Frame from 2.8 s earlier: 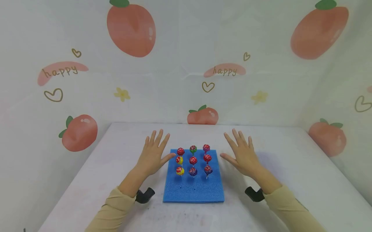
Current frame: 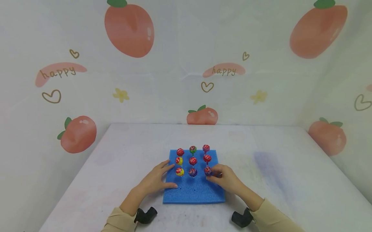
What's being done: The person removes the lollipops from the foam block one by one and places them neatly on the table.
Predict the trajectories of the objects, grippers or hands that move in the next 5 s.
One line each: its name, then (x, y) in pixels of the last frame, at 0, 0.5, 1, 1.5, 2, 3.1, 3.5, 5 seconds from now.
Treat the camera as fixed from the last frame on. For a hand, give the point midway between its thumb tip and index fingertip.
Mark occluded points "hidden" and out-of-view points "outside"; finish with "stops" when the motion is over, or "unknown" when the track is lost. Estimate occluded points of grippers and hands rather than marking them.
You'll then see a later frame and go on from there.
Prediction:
purple lollipop: (208, 171) (208, 169) (210, 166) (214, 164) (219, 162) (226, 158) (224, 158) (221, 162)
right hand: (205, 179) (206, 177) (208, 175) (211, 173) (215, 172) (223, 168) (222, 169) (221, 172)

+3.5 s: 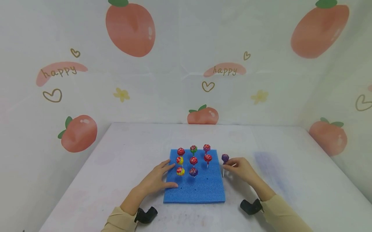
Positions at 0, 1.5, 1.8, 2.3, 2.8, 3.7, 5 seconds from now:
right hand: (222, 168) (222, 171) (222, 172) (223, 171) (220, 167) (207, 165) (206, 165)

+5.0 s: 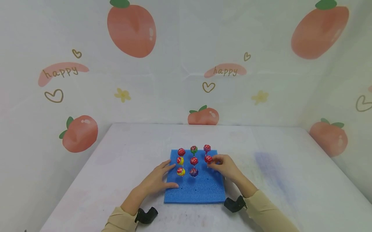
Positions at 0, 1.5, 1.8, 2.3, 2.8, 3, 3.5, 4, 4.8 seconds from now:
red lollipop: (209, 159) (214, 155) (217, 155) (221, 155) (225, 156) (227, 157) (229, 158) stops
right hand: (207, 165) (212, 162) (214, 162) (219, 162) (224, 163) (225, 164) (228, 166) (230, 168) (231, 170)

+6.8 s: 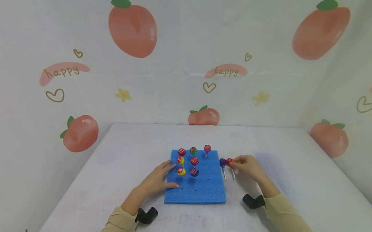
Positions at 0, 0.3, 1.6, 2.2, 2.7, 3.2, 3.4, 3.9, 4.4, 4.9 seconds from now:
pink lollipop: (208, 148) (208, 148) (208, 149) (208, 148) (210, 147) (214, 148) (215, 148) (220, 148) (224, 148) (228, 149)
right hand: (230, 166) (224, 161) (205, 155) (205, 154) (207, 153) (210, 154) (212, 154) (217, 155) (221, 155) (226, 156)

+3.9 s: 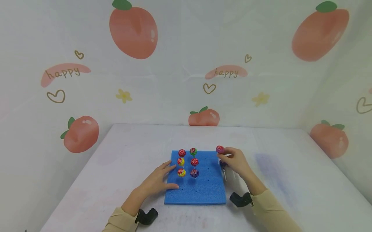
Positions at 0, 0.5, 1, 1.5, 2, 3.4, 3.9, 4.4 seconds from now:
pink lollipop: (220, 149) (224, 149) (228, 150) (232, 152) (235, 153) (239, 161) stops
right hand: (217, 155) (222, 156) (226, 157) (230, 159) (234, 160) (239, 169) stops

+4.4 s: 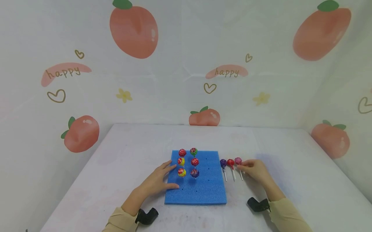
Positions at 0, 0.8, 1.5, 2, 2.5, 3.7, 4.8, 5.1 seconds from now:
purple lollipop: (195, 173) (195, 173) (195, 173) (195, 173) (195, 173) (195, 173) (199, 168) (202, 167)
right hand: (238, 169) (238, 170) (238, 170) (238, 168) (217, 169) (192, 178) (195, 173) (198, 172)

